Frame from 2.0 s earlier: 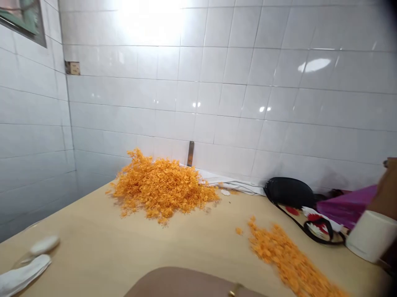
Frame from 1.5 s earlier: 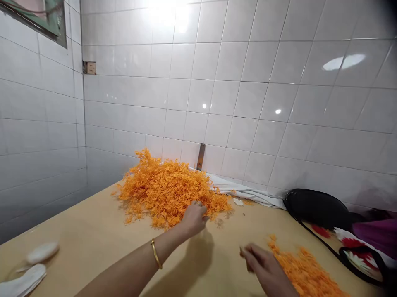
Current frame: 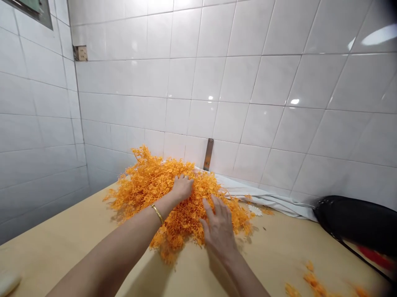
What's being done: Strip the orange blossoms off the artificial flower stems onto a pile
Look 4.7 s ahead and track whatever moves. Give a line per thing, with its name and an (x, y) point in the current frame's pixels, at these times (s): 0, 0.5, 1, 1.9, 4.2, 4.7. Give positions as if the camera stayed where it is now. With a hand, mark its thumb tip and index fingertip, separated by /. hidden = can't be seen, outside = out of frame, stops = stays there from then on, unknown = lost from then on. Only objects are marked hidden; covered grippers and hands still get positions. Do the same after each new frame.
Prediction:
left hand: (194, 186)/(197, 181) (180, 130)/(181, 130) (164, 179)/(161, 179) (177, 146)/(175, 148) (170, 201)/(172, 188) unknown
right hand: (205, 218)/(204, 200) (197, 222)/(199, 207) (181, 200)/(182, 193) (195, 199)/(193, 192) outside unknown

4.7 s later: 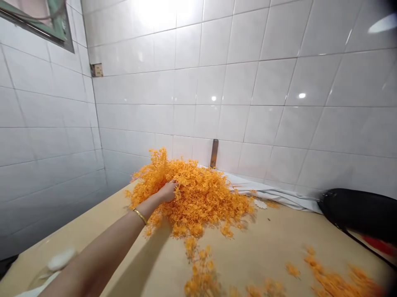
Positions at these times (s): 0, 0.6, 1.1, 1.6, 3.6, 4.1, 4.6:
orange artificial flower stem: (225, 262) (193, 251) (193, 251) (193, 251) (193, 251) (193, 251) outside
orange artificial flower stem: hidden hidden (196, 187) (196, 196) (213, 286) (209, 269) (209, 269)

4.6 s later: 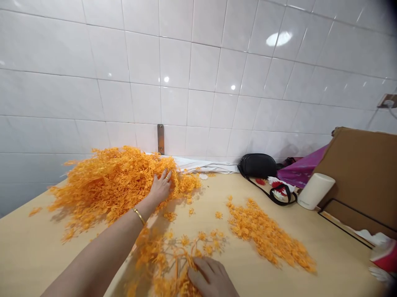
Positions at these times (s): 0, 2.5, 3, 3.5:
orange artificial flower stem: (183, 262) hidden hidden (204, 250)
right hand: outside/(188, 271) (218, 179)/(214, 179) (199, 172)/(197, 168) (229, 190)/(228, 190)

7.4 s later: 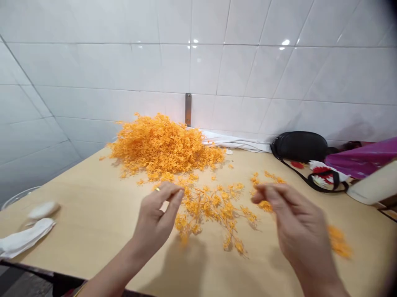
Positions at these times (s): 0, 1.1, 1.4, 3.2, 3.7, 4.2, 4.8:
orange artificial flower stem: (217, 211) (205, 209) (208, 213) (241, 194) (223, 195) (198, 224) (202, 233)
left hand: (178, 197)/(180, 205) (166, 198)/(158, 210) (175, 202)/(174, 192) (169, 217)/(175, 210) (143, 206)/(134, 191) (204, 170)/(203, 175) (213, 189)/(206, 190)
right hand: (256, 194)/(248, 194) (220, 140)/(223, 146) (226, 163)/(227, 166) (232, 158)/(235, 160) (222, 167)/(220, 165) (206, 195)/(203, 198) (217, 179)/(215, 171)

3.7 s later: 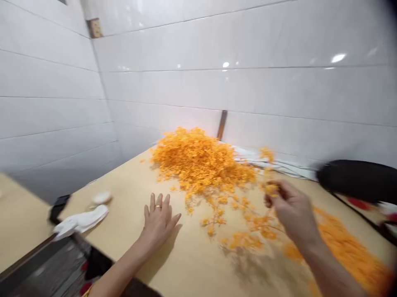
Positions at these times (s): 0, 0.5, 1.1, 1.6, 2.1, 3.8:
orange artificial flower stem: (264, 223) (237, 250) (241, 261) (235, 248) (237, 252) (241, 265)
left hand: (178, 214)/(170, 197) (245, 190)/(243, 196) (253, 213)/(243, 213) (245, 201)/(236, 206) (254, 207)/(251, 208) (257, 221)/(255, 224)
right hand: (269, 192)/(267, 189) (246, 218)/(241, 221) (259, 203)/(253, 193) (264, 199)/(262, 203) (256, 201)/(256, 209) (297, 197)/(290, 204)

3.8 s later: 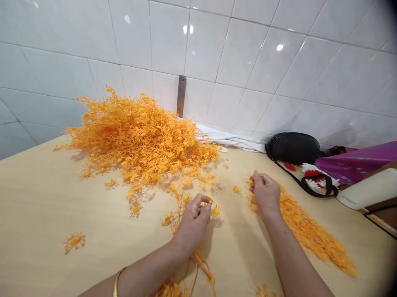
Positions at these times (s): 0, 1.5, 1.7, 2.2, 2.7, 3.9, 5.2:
orange artificial flower stem: (195, 266) (192, 263) (191, 262) (191, 263) (200, 270) (207, 254) (197, 241)
left hand: (215, 204)/(213, 207) (203, 194)/(198, 197) (203, 193)/(198, 196) (209, 197)/(204, 203) (230, 241)/(228, 245) (227, 215)/(226, 231) (209, 195)/(208, 192)
right hand: (253, 169)/(247, 176) (261, 185)/(259, 181) (237, 175)/(236, 176) (222, 180)/(226, 190) (224, 181)/(220, 177) (222, 185)/(219, 184) (210, 190)/(209, 191)

